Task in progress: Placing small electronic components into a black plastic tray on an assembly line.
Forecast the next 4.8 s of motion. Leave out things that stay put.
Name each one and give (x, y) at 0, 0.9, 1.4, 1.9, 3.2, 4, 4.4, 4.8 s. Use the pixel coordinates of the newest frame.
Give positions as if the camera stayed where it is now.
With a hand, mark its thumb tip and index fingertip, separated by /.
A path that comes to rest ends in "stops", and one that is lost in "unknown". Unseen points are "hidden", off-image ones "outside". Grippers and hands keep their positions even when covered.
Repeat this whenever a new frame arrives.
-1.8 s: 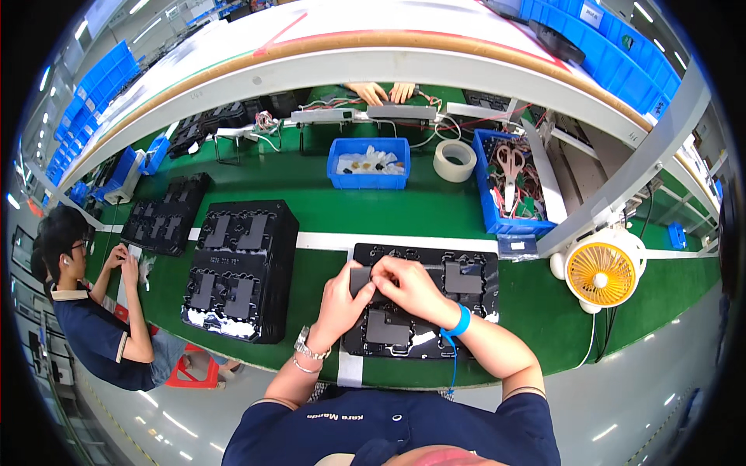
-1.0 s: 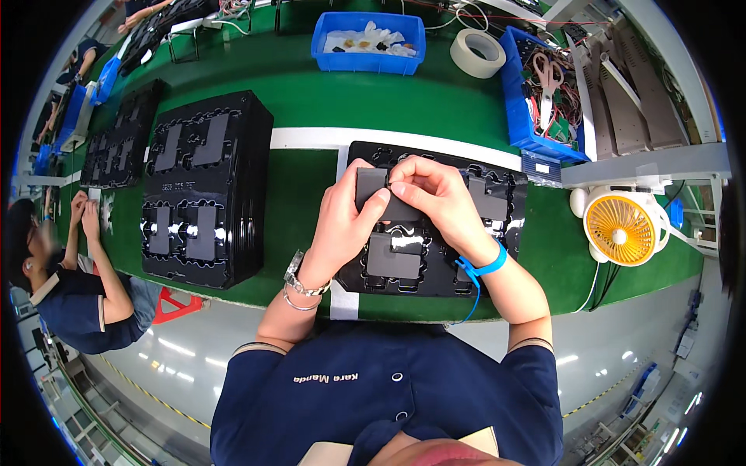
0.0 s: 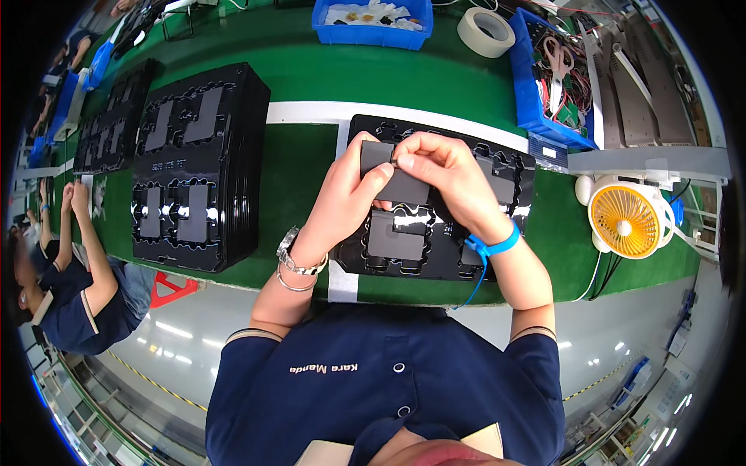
dark gray L-shaped component: (394, 177) (407, 161) stops
dark gray L-shaped component: (498, 186) (492, 180) (403, 181) (399, 178) (397, 182) (494, 179) (492, 183) (492, 190)
left hand: (385, 165)/(382, 161) (391, 147)/(387, 120) (403, 175)/(399, 158) (407, 182)/(390, 165) (400, 177)/(391, 155) (390, 158)/(377, 125) (383, 151)/(380, 130) (382, 147)/(382, 126)
right hand: (403, 157)/(395, 162) (483, 165)/(492, 152) (418, 161)/(415, 156) (414, 173)/(416, 168) (409, 170)/(404, 171) (515, 181)/(510, 174) (507, 190)/(513, 173) (425, 252)/(429, 227)

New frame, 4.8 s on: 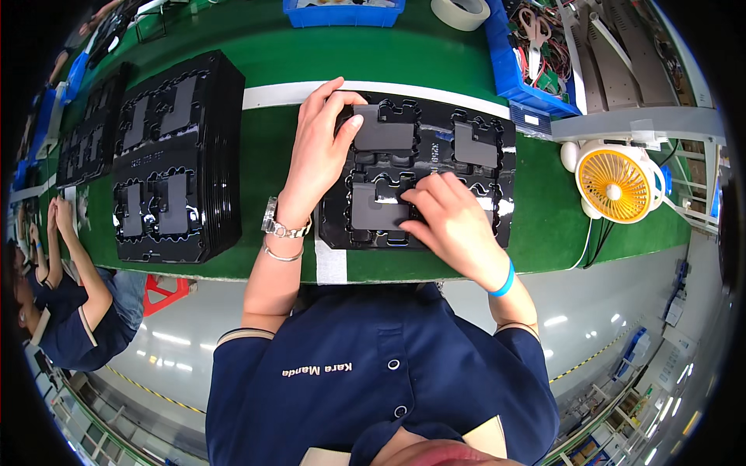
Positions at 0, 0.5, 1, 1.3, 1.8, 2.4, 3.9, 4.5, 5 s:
dark gray L-shaped component: (379, 212) (391, 168) (381, 144) (387, 150) stops
left hand: (360, 121)/(359, 100) (366, 119)/(374, 105) (387, 150)/(379, 131) (388, 158)/(375, 140) (393, 165)/(376, 131) (388, 155)/(384, 138) (392, 157)/(377, 130) (392, 156)/(377, 130) (393, 156)/(383, 136)
right hand: (412, 224)/(415, 197) (413, 179)/(426, 164) (394, 147)/(396, 137) (401, 149)/(406, 146) (404, 150)/(408, 149) (396, 148)/(397, 147) stops

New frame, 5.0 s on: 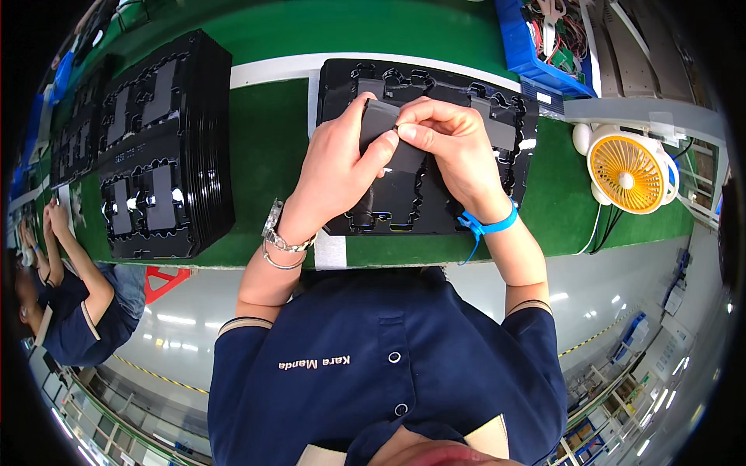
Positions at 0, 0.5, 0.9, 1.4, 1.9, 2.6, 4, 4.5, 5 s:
dark gray L-shaped component: (387, 135) (398, 155) (395, 200) stops
dark gray L-shaped component: hidden (471, 207) (471, 207) (471, 207) (478, 200) (403, 150) (403, 149) (402, 152) (397, 151)
left hand: (395, 134)/(384, 111) (381, 116)/(379, 112) (368, 96)/(367, 92) (408, 131)/(404, 131) (424, 162)/(419, 151) (416, 160)/(404, 131) (410, 161)/(395, 124) (406, 153)/(397, 136) (405, 149)/(397, 128)
right hand: (401, 128)/(394, 126) (423, 164)/(420, 157) (455, 175)/(458, 156) (482, 193)/(490, 156) (473, 195)/(483, 170) (429, 144)/(427, 133) (424, 144)/(425, 139) (420, 148)/(420, 143) (416, 144)/(415, 142)

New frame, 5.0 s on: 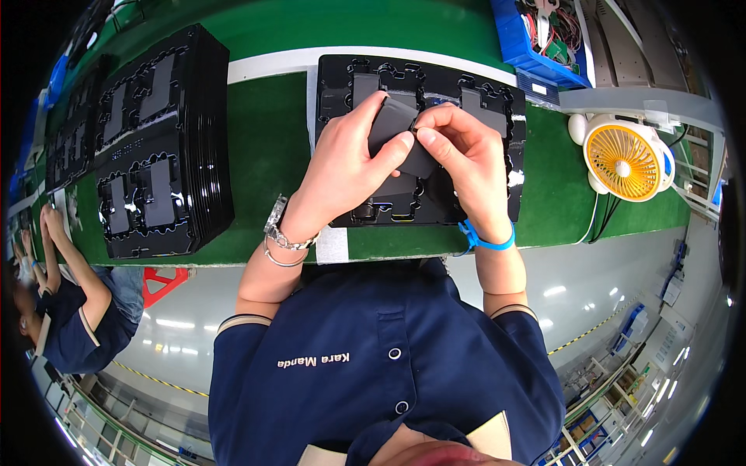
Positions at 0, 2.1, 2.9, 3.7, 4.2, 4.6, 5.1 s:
dark gray L-shaped component: (401, 137) (400, 141) (401, 145) stops
left hand: (406, 138)/(397, 118) (405, 140)/(396, 118) (407, 143)/(399, 115) (406, 144)/(401, 131) (410, 150)/(412, 123) (413, 151)/(409, 122) (410, 149)/(406, 118)
right hand: (417, 133)/(416, 131) (413, 136)/(411, 132) (416, 141)/(411, 139) (424, 136)/(410, 136) (427, 142)/(421, 142) (423, 145)/(421, 145) (416, 144)/(414, 141)

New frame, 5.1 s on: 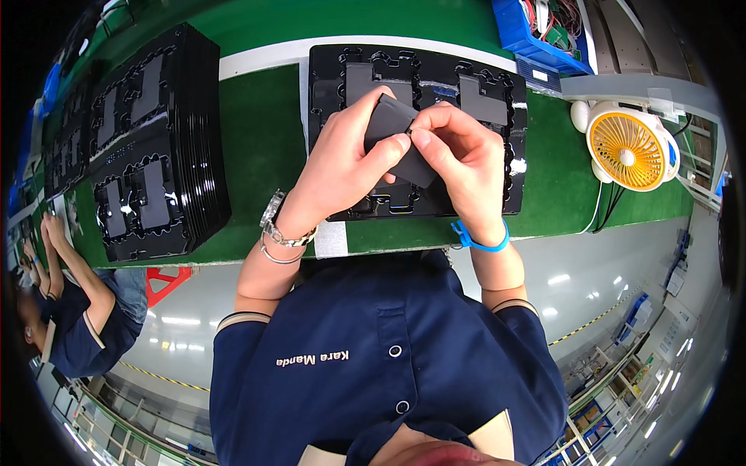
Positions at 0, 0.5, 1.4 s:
left hand: (406, 139)/(402, 107) (405, 134)/(399, 112) (402, 138)/(390, 123)

